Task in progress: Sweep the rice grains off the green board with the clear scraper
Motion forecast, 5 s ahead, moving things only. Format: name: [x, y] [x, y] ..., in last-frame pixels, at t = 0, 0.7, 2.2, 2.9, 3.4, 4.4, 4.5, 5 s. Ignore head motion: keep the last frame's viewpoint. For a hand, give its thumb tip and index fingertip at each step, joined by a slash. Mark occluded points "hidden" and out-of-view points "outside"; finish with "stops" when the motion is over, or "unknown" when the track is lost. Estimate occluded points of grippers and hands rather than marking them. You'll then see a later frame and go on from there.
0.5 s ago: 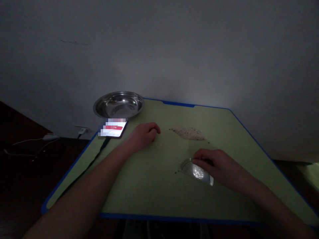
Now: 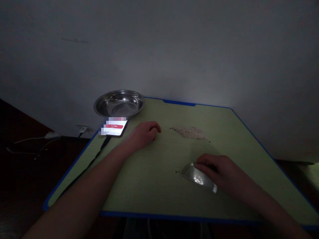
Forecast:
clear semicircular plastic scraper: [199, 177] [192, 175] [164, 186] [185, 203] [186, 175] [195, 166] [194, 173] [206, 141]
right hand: [197, 165]/[197, 172] [192, 163]/[192, 169] [162, 174]/[165, 179] [182, 192]/[183, 199] [188, 168]/[184, 169] [197, 157]/[196, 162] [197, 167]/[197, 170] [208, 134]/[205, 137]

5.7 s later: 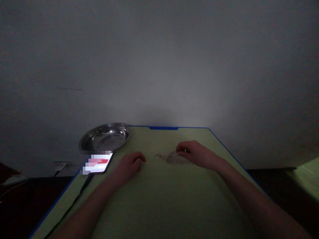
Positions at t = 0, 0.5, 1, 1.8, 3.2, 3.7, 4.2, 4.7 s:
clear semicircular plastic scraper: [178, 158] [174, 156] [181, 161] [203, 164] outside [191, 227] [192, 147] [179, 153]
right hand: [178, 154]/[176, 156] [177, 151]/[175, 154] [181, 157]/[180, 160] [203, 158]/[205, 162] [186, 226]/[185, 232] [189, 212]/[189, 218] [192, 142]/[196, 148] [181, 147]/[181, 147]

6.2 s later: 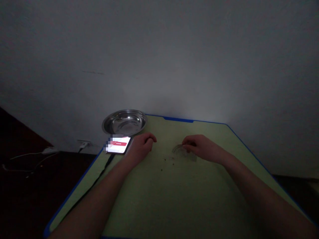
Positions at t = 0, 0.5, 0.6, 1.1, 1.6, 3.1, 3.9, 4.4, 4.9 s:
clear semicircular plastic scraper: [184, 153] [190, 162] [189, 160] [178, 161] [183, 179] [152, 169] [205, 174] [204, 181] [208, 189]
right hand: [185, 146]/[183, 149] [189, 155]/[189, 160] [189, 153]/[189, 158] [177, 156]/[176, 159] [183, 172]/[182, 176] [156, 164]/[155, 167] [206, 164]/[210, 171] [202, 169]/[203, 175] [205, 178]/[206, 185]

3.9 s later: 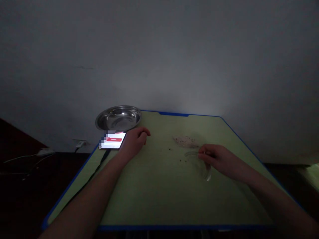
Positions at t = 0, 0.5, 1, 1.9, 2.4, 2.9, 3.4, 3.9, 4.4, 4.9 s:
clear semicircular plastic scraper: [198, 164] [198, 170] [201, 177] [198, 200] [190, 202] [199, 166] [196, 166] [191, 168] [161, 166] [181, 211]
right hand: [200, 155]/[203, 161] [196, 159]/[197, 165] [198, 168]/[200, 174] [195, 188]/[195, 194] [188, 193]/[187, 198] [199, 156]/[200, 161] [195, 159]/[196, 165] [190, 159]/[191, 164] [159, 159]/[160, 162] [175, 200]/[177, 206]

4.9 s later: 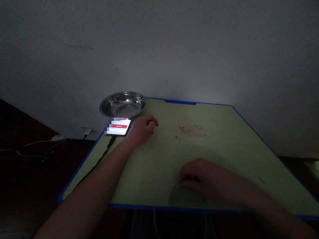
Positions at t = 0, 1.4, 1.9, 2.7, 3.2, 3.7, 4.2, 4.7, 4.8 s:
clear semicircular plastic scraper: [187, 195] [182, 145] [181, 149] [183, 158] [183, 164] [189, 197] [177, 191] [171, 133] [181, 129]
left hand: [153, 124]/[157, 126] [151, 125]/[156, 127] [152, 124]/[157, 127] [152, 125]/[157, 128] [152, 125]/[157, 128] [153, 126]/[158, 128] [153, 126]/[157, 129] [147, 120]/[151, 122] [146, 120]/[151, 122]
right hand: [182, 185]/[183, 190] [181, 135]/[182, 140] [180, 141]/[181, 145] [181, 149]/[181, 153] [180, 156]/[181, 159] [184, 189]/[184, 192] [175, 182]/[178, 185] [173, 128]/[175, 129] [182, 124]/[184, 125]

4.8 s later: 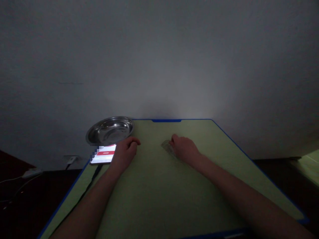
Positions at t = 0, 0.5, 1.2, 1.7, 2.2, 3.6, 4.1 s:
clear semicircular plastic scraper: [169, 148] [174, 170] [188, 126] [177, 123] [170, 128] [181, 140] [185, 145]
pile of rice grains: [183, 147] [183, 147] [183, 147] [183, 147] [183, 147] [179, 141] [176, 140]
right hand: [170, 143]/[173, 143] [175, 163]/[178, 164] [189, 124]/[191, 126] [175, 123]/[175, 119] [168, 128]/[168, 125] [180, 137]/[177, 138] [187, 143]/[186, 144]

